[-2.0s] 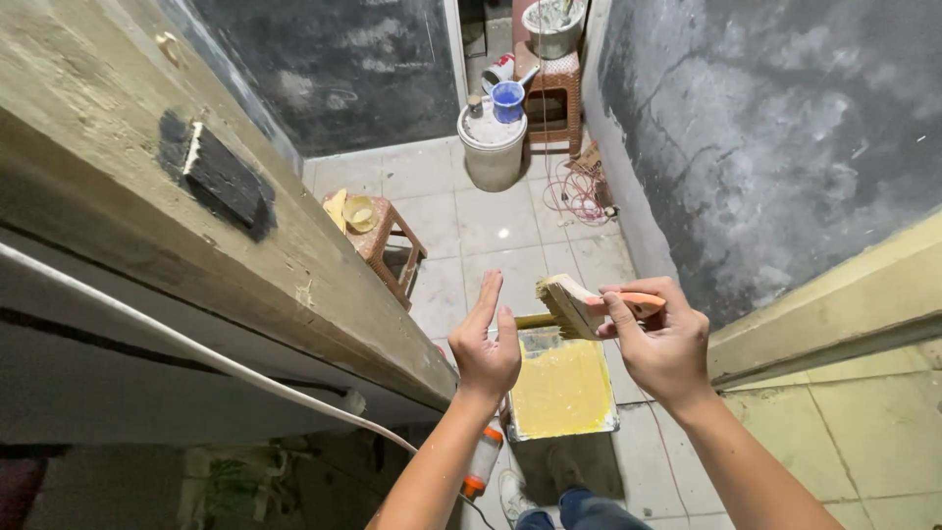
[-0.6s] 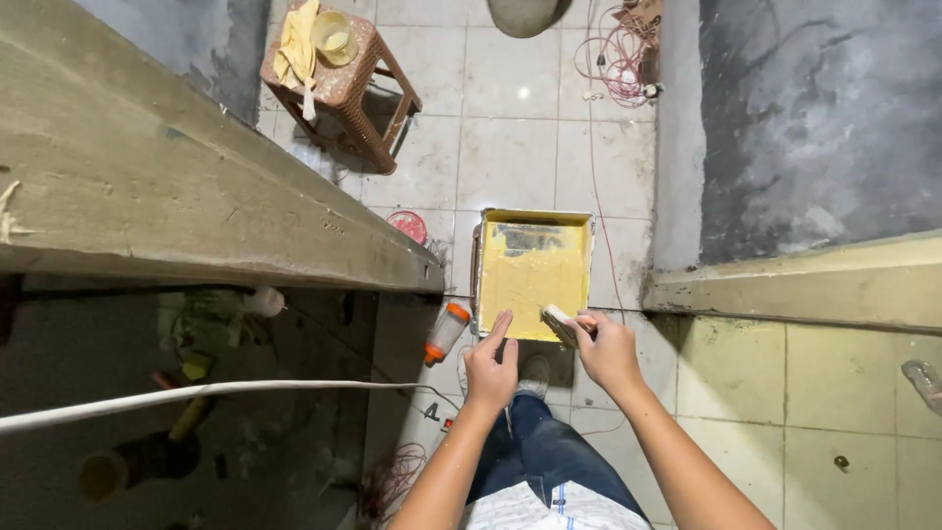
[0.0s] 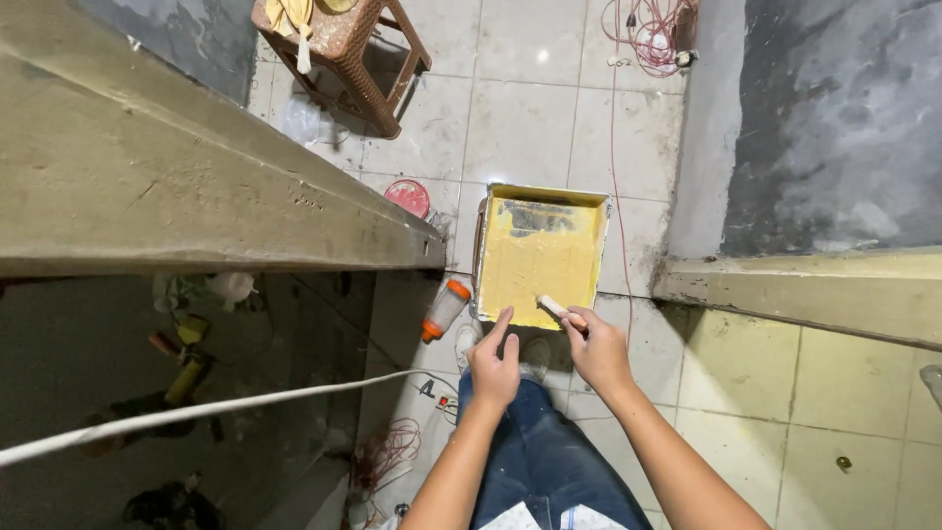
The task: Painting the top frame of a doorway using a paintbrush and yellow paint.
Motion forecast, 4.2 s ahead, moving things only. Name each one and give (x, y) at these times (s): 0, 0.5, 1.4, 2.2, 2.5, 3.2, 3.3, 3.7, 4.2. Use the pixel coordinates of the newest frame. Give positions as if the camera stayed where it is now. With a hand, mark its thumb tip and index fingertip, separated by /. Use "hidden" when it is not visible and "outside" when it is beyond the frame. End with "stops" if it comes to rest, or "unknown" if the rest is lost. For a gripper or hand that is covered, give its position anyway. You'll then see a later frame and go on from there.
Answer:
paintbrush with orange handle: (561, 312) (551, 267) (581, 276) (553, 273) (533, 275) (522, 287) (534, 287) (578, 286) (555, 302)
left hand: (512, 335)/(509, 309) (506, 319)/(505, 295) (506, 300)/(506, 279) (493, 301)/(497, 286) (493, 294)/(497, 279) (485, 284)/(489, 270) (489, 284)/(492, 270) (495, 291)/(499, 278) (493, 294)/(496, 281)
right hand: (566, 322)/(569, 310) (546, 292)/(546, 274) (573, 294)/(578, 283) (551, 292)/(551, 277) (536, 281)/(536, 273) (525, 301)/(528, 291) (537, 301)/(539, 290) (575, 307)/(580, 289) (560, 317)/(557, 302)

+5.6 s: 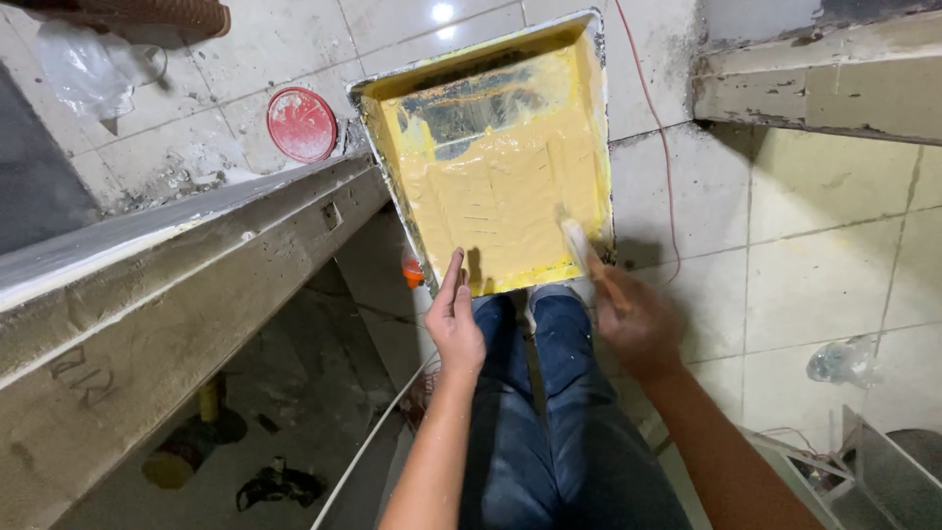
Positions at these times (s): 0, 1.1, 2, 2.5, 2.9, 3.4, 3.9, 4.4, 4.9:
paintbrush with orange handle: (590, 259) (544, 295) (563, 372) (606, 514) outside outside hidden hidden hidden
left hand: (462, 287)/(457, 254) (449, 294)/(451, 261) (387, 457)/(380, 402) outside/(373, 479) outside outside unknown
right hand: (600, 292)/(605, 269) (558, 310)/(557, 291) (611, 389)/(607, 373) outside/(626, 507) outside outside unknown

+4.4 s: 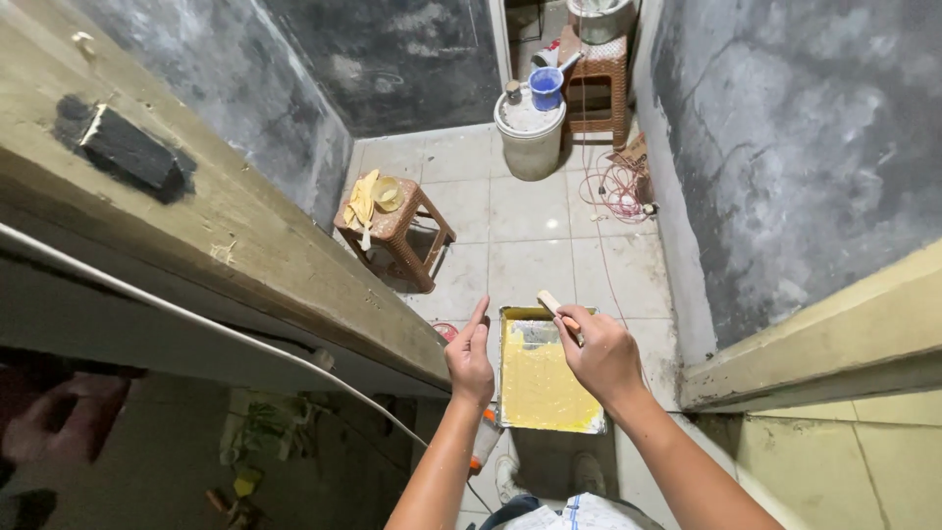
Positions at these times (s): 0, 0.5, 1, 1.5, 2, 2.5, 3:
paintbrush with orange handle: (558, 311) (546, 295) (536, 267) (517, 266) (517, 261) (494, 253) (431, 240)
left hand: (481, 328)/(483, 300) (463, 325)/(462, 292) (449, 311)/(444, 276) (429, 312)/(421, 273) (421, 319)/(408, 273) (389, 326)/(372, 273) (337, 319)/(331, 263)
right hand: (559, 321)/(562, 311) (552, 310)/(553, 296) (549, 288)/(547, 272) (532, 286)/(527, 269) (532, 283)/(530, 265) (516, 278)/(518, 262) (466, 272)/(467, 255)

